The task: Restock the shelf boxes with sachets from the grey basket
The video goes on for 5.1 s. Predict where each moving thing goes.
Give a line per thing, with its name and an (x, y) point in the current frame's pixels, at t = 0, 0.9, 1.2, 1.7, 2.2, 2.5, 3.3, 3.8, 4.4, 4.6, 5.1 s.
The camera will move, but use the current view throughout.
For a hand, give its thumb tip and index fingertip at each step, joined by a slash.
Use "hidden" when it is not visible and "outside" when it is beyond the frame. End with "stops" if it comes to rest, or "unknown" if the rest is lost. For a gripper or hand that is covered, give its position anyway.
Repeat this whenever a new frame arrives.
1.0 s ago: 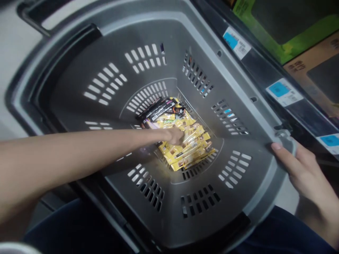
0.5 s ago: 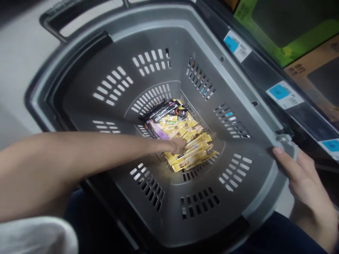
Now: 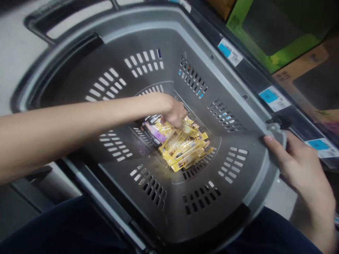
yellow milk tea sachet: (186, 128) (167, 46) outside (159, 82) (169, 98) (156, 91) (153, 98) (149, 90) (167, 91) (167, 97) (170, 108)
yellow milk tea sachet: (184, 130) (167, 79) (199, 33) (202, 83) (190, 95) (201, 97) (222, 89) (227, 89) (212, 104) (190, 108) (183, 120)
left hand: (182, 129)/(178, 126) (144, 55)/(139, 54) outside outside/(180, 50) (171, 39)/(192, 73) (167, 15)/(169, 61) outside/(170, 58) outside/(168, 57) (190, 42)/(183, 62) (188, 52)/(187, 66) (197, 87)/(190, 77)
right hand: (265, 139)/(266, 144) (189, 108)/(194, 105) (223, 26)/(224, 29) (207, 32)/(200, 56) (193, 53)/(188, 71) (199, 54)/(196, 71) outside/(182, 51) outside/(199, 39) (194, 63)/(192, 61) (182, 90)/(180, 73) (173, 103)/(179, 85)

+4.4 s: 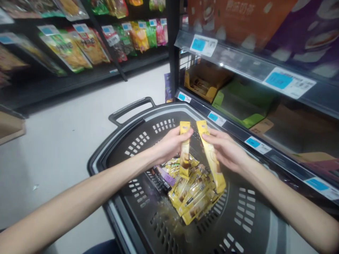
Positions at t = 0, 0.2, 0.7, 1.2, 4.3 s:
yellow milk tea sachet: (185, 149) (184, 151) (185, 157) (201, 135) hidden
yellow milk tea sachet: (211, 156) (199, 158) (195, 166) (204, 140) hidden
left hand: (197, 130)/(193, 133) (196, 132)/(194, 133) (202, 147)/(196, 138) (205, 159)/(203, 132) (192, 84)/(197, 84)
right hand: (199, 137)/(198, 134) (194, 149)/(191, 138) (189, 156)/(191, 144) (200, 134)/(200, 133) (185, 214)/(187, 214)

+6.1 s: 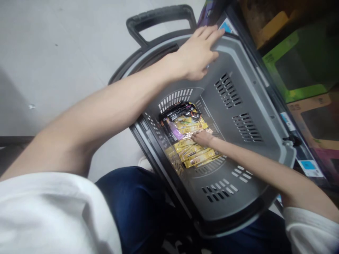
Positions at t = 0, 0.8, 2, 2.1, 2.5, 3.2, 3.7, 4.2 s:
yellow milk tea sachet: hidden (238, 77) (220, 71) (221, 72) (220, 77) (215, 115) (227, 90) (238, 63)
yellow milk tea sachet: hidden hidden (253, 61) (256, 61) (282, 60) (221, 112) (241, 90) (259, 54)
yellow milk tea sachet: hidden hidden (289, 58) (297, 60) outside (279, 86) (291, 83) (306, 79)
left hand: (206, 73)/(214, 60) (251, 71)/(242, 57) (242, 43)/(234, 39) (245, 43)/(236, 40) (242, 50)/(238, 51) (239, 106)/(240, 103) (246, 82)/(240, 79) (260, 33)/(234, 43)

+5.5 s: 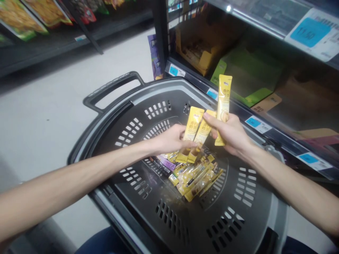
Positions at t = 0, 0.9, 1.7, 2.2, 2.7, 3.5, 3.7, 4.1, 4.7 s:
yellow milk tea sachet: (190, 134) (179, 113) (179, 114) (180, 115) (182, 117) (177, 112) (182, 111) (185, 116) (180, 114)
yellow milk tea sachet: (202, 135) (191, 111) (193, 113) (193, 115) (197, 114) (200, 115) stops
yellow milk tea sachet: (223, 110) (212, 110) (207, 112) (208, 118) (210, 121) (210, 123) stops
left hand: (202, 147)/(203, 141) (197, 123)/(198, 111) (195, 125)/(195, 115) (196, 126)/(196, 116) (198, 121)/(197, 115) (184, 102)/(191, 106) (184, 105)/(190, 105) (193, 115)/(187, 108) (189, 110)/(194, 108)
right hand: (202, 112)/(210, 124) (212, 105)/(201, 110) (207, 108)/(200, 113) (196, 125)/(196, 116) (196, 124)/(197, 116) (199, 116)/(197, 115) (199, 117)/(196, 115) stops

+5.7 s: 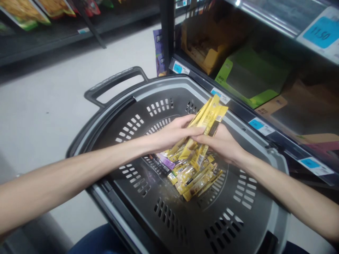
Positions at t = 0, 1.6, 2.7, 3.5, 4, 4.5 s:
yellow milk tea sachet: (192, 127) (186, 135) (186, 117) (195, 116) (182, 7) hidden
yellow milk tea sachet: (201, 128) (188, 138) (188, 121) (198, 116) (184, 9) hidden
yellow milk tea sachet: (209, 137) (190, 146) (189, 124) (201, 118) (187, 11) hidden
left hand: (207, 128)/(207, 125) (196, 146)/(199, 134) (183, 134)/(182, 132) (195, 119)/(194, 132) (180, 88)/(212, 132) (187, 96)/(209, 142)
right hand: (190, 138)/(191, 128) (193, 140)/(193, 124) (206, 125)/(200, 106) (194, 113)/(190, 111) (191, 26)/(188, 21) (200, 47)/(200, 42)

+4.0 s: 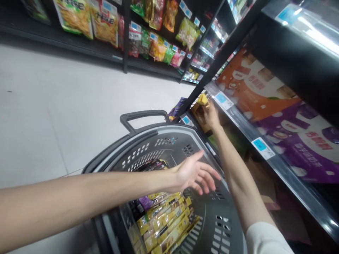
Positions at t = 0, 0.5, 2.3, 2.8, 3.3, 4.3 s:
left hand: (204, 147)/(219, 181) (206, 152)/(215, 188) (207, 156)/(206, 183) (199, 143)/(195, 164) (198, 145)/(203, 172) (203, 154)/(193, 172)
right hand: (204, 109)/(203, 105) (203, 116)/(203, 113) (202, 119)/(211, 119) (193, 209)/(192, 206) (192, 230)/(185, 229) (186, 232)/(181, 231)

